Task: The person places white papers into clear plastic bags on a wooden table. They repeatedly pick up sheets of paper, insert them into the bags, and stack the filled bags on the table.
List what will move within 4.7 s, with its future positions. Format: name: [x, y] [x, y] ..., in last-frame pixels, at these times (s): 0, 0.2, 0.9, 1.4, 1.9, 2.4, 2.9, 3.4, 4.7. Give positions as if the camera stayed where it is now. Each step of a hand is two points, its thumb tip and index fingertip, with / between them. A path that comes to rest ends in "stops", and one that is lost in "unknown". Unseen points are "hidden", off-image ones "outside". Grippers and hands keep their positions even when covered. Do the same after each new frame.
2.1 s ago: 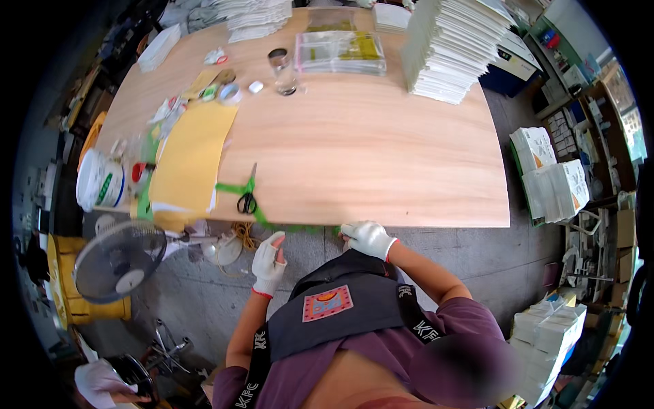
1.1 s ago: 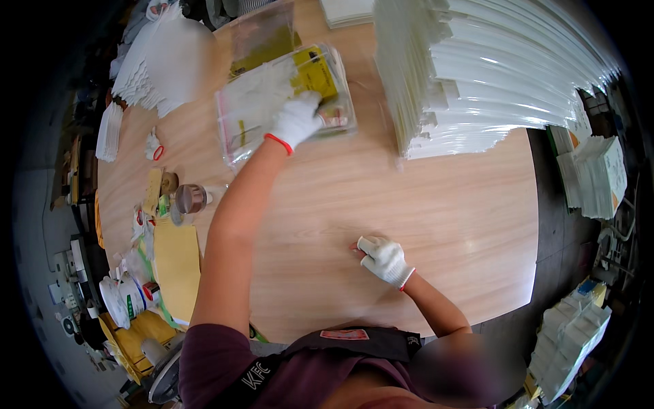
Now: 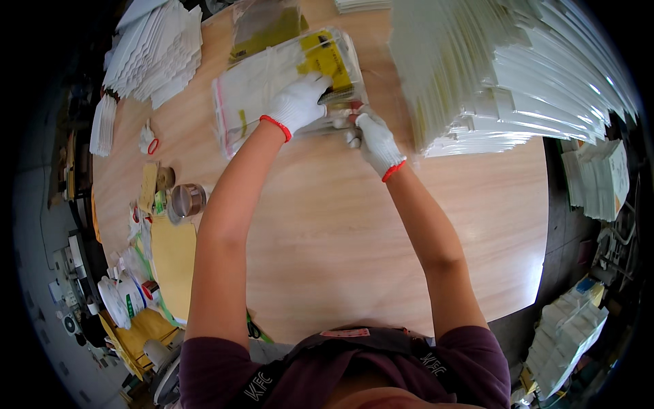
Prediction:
bundle of clear bags with yellow print: [288, 90] [290, 89] [288, 89] [292, 88] [301, 94] [360, 133] [402, 194] [388, 260] [233, 373]
thin plastic binding strip: hidden hidden hidden hidden [225, 156] [225, 156] [253, 190] hidden outside
left hand: [327, 102]/[327, 86] [322, 96]/[322, 80] [327, 94]/[320, 79] [320, 96]/[314, 90] [342, 140]/[341, 104] [287, 130]/[279, 116] [279, 178]/[267, 172] [359, 260]/[366, 231] outside
right hand: [356, 118]/[350, 114] [374, 126]/[364, 116] [360, 111]/[354, 111] [371, 84]/[360, 88] [365, 105]/[361, 97] [409, 171]/[415, 144] [452, 249]/[455, 223] [449, 283]/[446, 255] outside/[218, 399]

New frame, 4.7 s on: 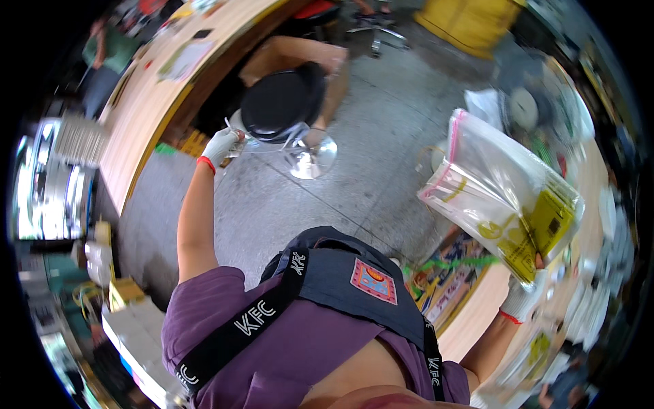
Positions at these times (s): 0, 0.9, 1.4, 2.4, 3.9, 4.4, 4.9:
bundle of clear bags with yellow print: [503, 194] [429, 101] [442, 120] [191, 46] [152, 57] [160, 61] [156, 56]
thin plastic binding strip: [237, 141] [248, 40] [303, 36] hidden hidden hidden hidden
left hand: [240, 134]/[243, 135] [263, 34]/[265, 38] [317, 19]/[322, 16] [179, 73]/[190, 67] [136, 85]/[138, 88] [139, 87]/[137, 94] [151, 84]/[145, 80]
right hand: [538, 253]/[542, 234] [496, 146]/[488, 132] [492, 178]/[491, 165] [245, 22]/[237, 27] [175, 35]/[173, 38] [181, 41]/[183, 40] [213, 7]/[208, 6]

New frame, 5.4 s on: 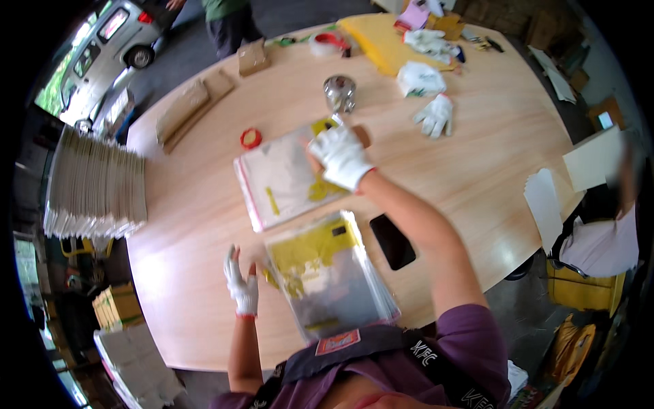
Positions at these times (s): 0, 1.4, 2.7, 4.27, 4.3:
orange cylindrical roll: [341, 144] [333, 162] stops
stack of clear bags with yellow print: [329, 276] [327, 280] [340, 285] stops
left hand: [253, 265]/[239, 248] [284, 280]/[283, 276] [301, 322]/[291, 306] [277, 335]/[278, 322] [278, 335]/[279, 323]
right hand: [324, 160]/[316, 147] [347, 244]/[356, 233] [393, 280]/[396, 277] [387, 363]/[389, 363] [388, 363]/[390, 363]

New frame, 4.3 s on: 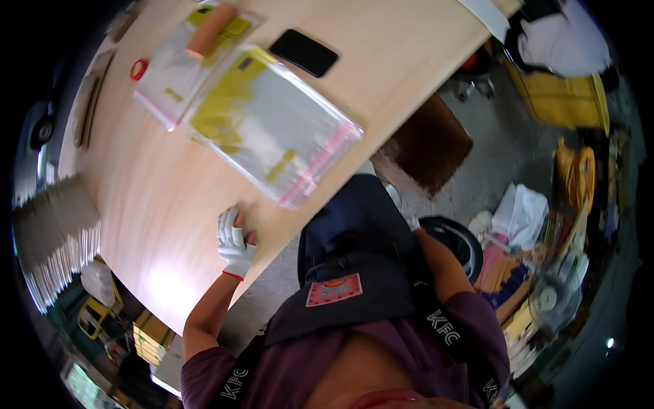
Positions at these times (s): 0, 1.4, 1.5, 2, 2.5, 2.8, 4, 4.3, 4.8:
left hand: [251, 231]/[241, 214] [246, 237]/[233, 236] [244, 233]/[232, 233] [245, 232]/[231, 233] [320, 221]/[305, 225] [335, 236]/[323, 231] [322, 261]/[321, 261] [354, 271]/[355, 271] [337, 255]/[336, 255]
right hand: [395, 219]/[398, 219] [409, 179]/[410, 180] [409, 186]/[408, 184] [408, 184]/[407, 185] [392, 144]/[398, 136] [392, 155]/[395, 150] [438, 186]/[435, 184] [431, 178]/[431, 177] [434, 179]/[433, 177]

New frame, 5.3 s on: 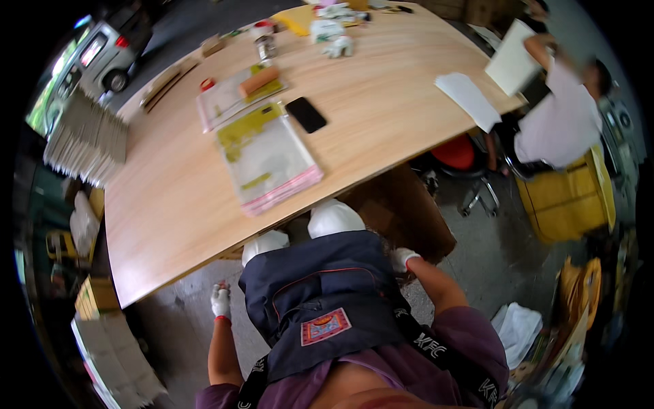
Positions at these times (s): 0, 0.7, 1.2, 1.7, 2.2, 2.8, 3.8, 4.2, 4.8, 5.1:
left hand: [225, 287]/[227, 283] [273, 333]/[273, 335] [273, 330]/[272, 328] [279, 343]/[278, 334] [280, 316]/[280, 307] [267, 322]/[265, 318] outside/[211, 404] [206, 230]/[206, 221] [316, 250]/[323, 242] [382, 185]/[389, 161]
right hand: [394, 268]/[395, 264] [396, 299]/[398, 296] [407, 298]/[409, 299] [396, 293]/[395, 298] [352, 286]/[351, 282] [350, 285]/[353, 277] [436, 334]/[423, 323] [221, 115]/[191, 97] [395, 142]/[390, 135] [473, 134]/[471, 134]

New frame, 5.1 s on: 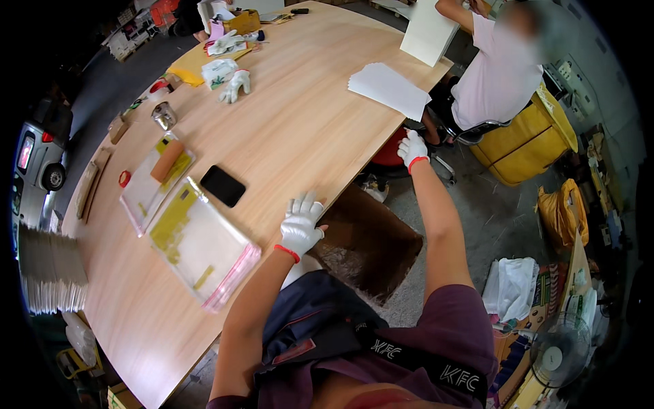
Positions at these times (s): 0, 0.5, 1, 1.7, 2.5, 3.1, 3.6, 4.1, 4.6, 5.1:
fanned stack of white papers: [389, 89] [387, 92] [388, 99] [317, 154] [308, 157] stops
single white paper sheet: hidden hidden hidden hidden hidden [304, 163] [317, 183] [293, 263] [281, 273] [271, 276]
single clear bag with yellow print: hidden hidden hidden hidden hidden hidden [199, 245] [194, 247] [188, 251] [182, 257]
left hand: [325, 230]/[323, 203] [323, 220]/[326, 194] [324, 219]/[326, 194] [310, 290]/[310, 271] [263, 337]/[258, 325] [267, 333]/[262, 321] [219, 295]/[211, 284] [203, 281]/[201, 275] [199, 289]/[200, 278] [205, 297]/[203, 282]
right hand: [407, 130]/[406, 130] [417, 114]/[416, 117] [411, 123]/[411, 122] [332, 185]/[334, 182] [366, 279]/[366, 276] [337, 198]/[336, 199] [358, 194]/[354, 199] [352, 244]/[337, 231] [336, 270]/[325, 265] [321, 280]/[313, 277]

